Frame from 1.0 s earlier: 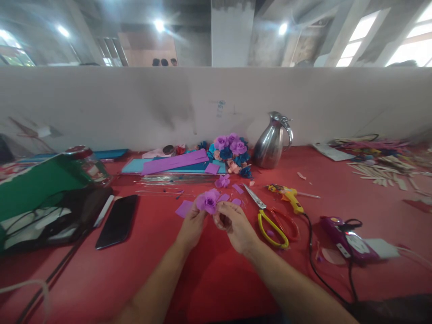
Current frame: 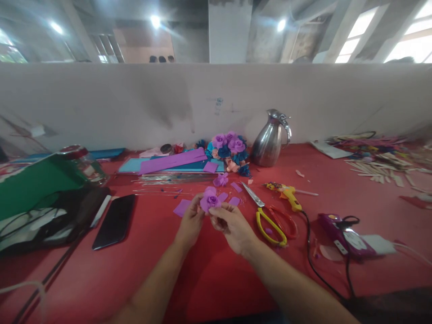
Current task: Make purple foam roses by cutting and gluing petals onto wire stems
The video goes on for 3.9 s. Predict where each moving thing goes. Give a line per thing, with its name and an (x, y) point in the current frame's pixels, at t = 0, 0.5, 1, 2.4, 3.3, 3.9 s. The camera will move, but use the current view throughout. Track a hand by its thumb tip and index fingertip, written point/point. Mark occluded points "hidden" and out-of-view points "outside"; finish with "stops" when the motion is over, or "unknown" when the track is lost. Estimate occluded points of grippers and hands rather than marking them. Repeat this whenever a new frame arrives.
purple foam rose: (210, 200) (207, 198) (207, 199) (210, 202) (195, 197) (186, 192)
right hand: (210, 210)/(212, 218) (208, 210)/(214, 217) (216, 203)/(218, 211) (219, 204)/(221, 210) (239, 189)/(239, 202) (234, 191)/(232, 188)

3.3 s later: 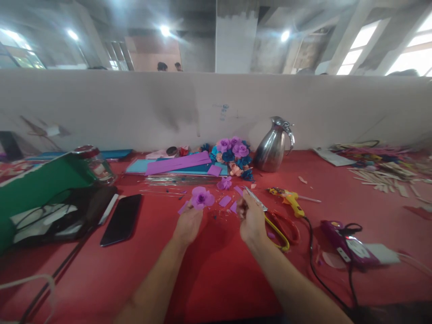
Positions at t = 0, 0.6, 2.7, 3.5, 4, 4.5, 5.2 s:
purple foam rose: (201, 198) (192, 193) (178, 198) (170, 196) (190, 199) (177, 196) (187, 202)
purple foam petal: (183, 209) hidden (206, 209) (197, 200) (202, 208) (201, 201) (216, 202)
left hand: (203, 204)/(200, 199) (195, 200)/(192, 200) (204, 205)/(201, 203) (192, 198)/(189, 201) (194, 204)/(191, 204) (197, 198)/(192, 202) (212, 205)/(207, 202)
right hand: (244, 192)/(244, 205) (239, 193)/(237, 191) (214, 213)/(212, 205) (230, 208)/(224, 201) (233, 203)/(228, 200) (218, 211)/(216, 211) (216, 207)/(217, 204)

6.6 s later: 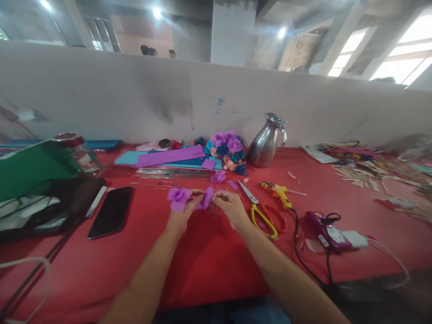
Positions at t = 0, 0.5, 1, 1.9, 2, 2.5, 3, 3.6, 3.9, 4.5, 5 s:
purple foam rose: (178, 197) (183, 200) (171, 193) (179, 196) (182, 193) (197, 198) (202, 203) (205, 209) stops
purple foam petal: (208, 196) (211, 196) (198, 192) (210, 205) (211, 203) (211, 222) stops
yellow hot glue gun: (279, 191) (279, 191) (279, 191) (279, 191) (280, 189) (292, 185) (244, 221) (238, 227) (238, 227) (241, 225) (245, 222)
left hand: (203, 197)/(203, 194) (209, 199)/(209, 197) (196, 192)/(192, 191) (208, 202)/(205, 199) (208, 202)/(205, 200) (210, 214)/(204, 214) (208, 217)/(204, 218) (208, 224)/(205, 221) (208, 224)/(201, 224) stops
right hand: (212, 199)/(211, 201) (213, 199)/(211, 200) (219, 197)/(216, 200) (251, 191)/(250, 190) (278, 193)/(280, 191) (282, 196)/(283, 191) (242, 236)/(240, 226) (238, 242)/(235, 234) (239, 244)/(236, 234) (241, 240)/(239, 231) (244, 238)/(241, 229)

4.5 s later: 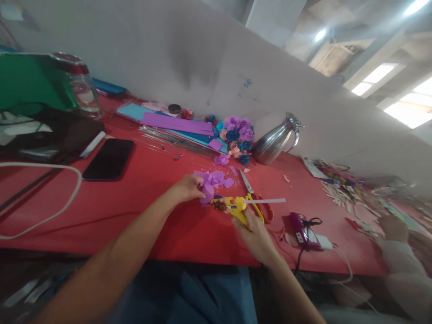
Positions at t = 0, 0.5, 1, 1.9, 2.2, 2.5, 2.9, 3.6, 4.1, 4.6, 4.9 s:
purple foam rose: (205, 184) (206, 184) (206, 184) (205, 184) (204, 183) (198, 152) (201, 150) (203, 154) (210, 172) (208, 169) (211, 168)
purple foam petal: (206, 198) (207, 199) (207, 199) (214, 182) (217, 177) (224, 164) (233, 162) (235, 161) (233, 162) (229, 163) (228, 164)
yellow hot glue gun: (236, 206) (240, 205) (242, 205) (270, 185) stops
right hand: (235, 218)/(233, 211) (238, 217)/(235, 210) (241, 218)/(239, 212) (267, 182)/(269, 186) (214, 189)/(211, 188) (229, 165)/(225, 168) (240, 162)/(236, 165) (240, 161)/(237, 167) (238, 161)/(235, 167) (234, 162)/(228, 166) (233, 161)/(228, 167)

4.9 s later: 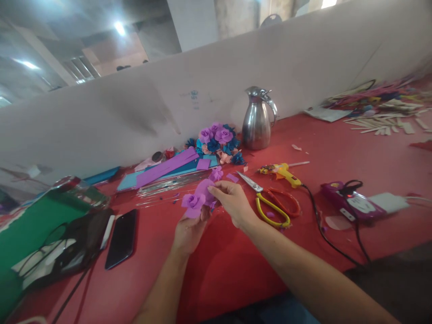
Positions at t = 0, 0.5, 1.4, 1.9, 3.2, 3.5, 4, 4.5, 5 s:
purple foam rose: (193, 204) (198, 207) (199, 205) (200, 200) stops
left hand: (203, 211)/(202, 217) (203, 217)/(204, 202) (203, 214)/(201, 202) (198, 210)/(199, 199) (196, 210)/(197, 205) (196, 210)/(197, 203) (193, 207)/(193, 203) stops
right hand: (207, 187)/(209, 192) (203, 194)/(204, 200) (200, 196)/(203, 204) (207, 195)/(207, 199) (207, 193)/(207, 194) (206, 194)/(208, 196) (205, 196)/(208, 197) (200, 211)/(203, 206) (205, 203)/(207, 197)

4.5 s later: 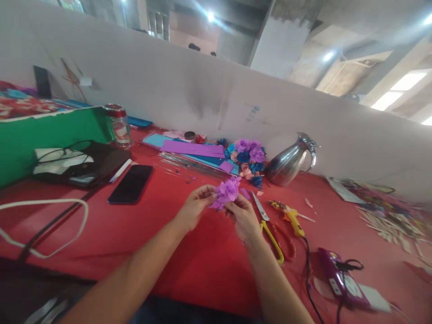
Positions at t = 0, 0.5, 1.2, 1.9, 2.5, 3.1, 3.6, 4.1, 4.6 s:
purple foam rose: (227, 192) (228, 191) (229, 192) (233, 190) (233, 191) (236, 192) (239, 191) (232, 192) (220, 195)
left hand: (220, 197)/(218, 195) (219, 196)/(217, 194) (221, 196)/(219, 194) (224, 196)/(221, 196) (222, 198)/(222, 195) (223, 197)/(226, 196) (222, 205)/(229, 202) (224, 198)/(226, 196) (221, 198)/(221, 193)
right hand: (224, 202)/(225, 199) (232, 198)/(234, 194) (224, 198)/(228, 193) (227, 194)/(230, 195) (227, 195)/(231, 195) (228, 195)/(232, 194) (233, 194)/(234, 194) (226, 196)/(226, 192) (233, 196)/(228, 193)

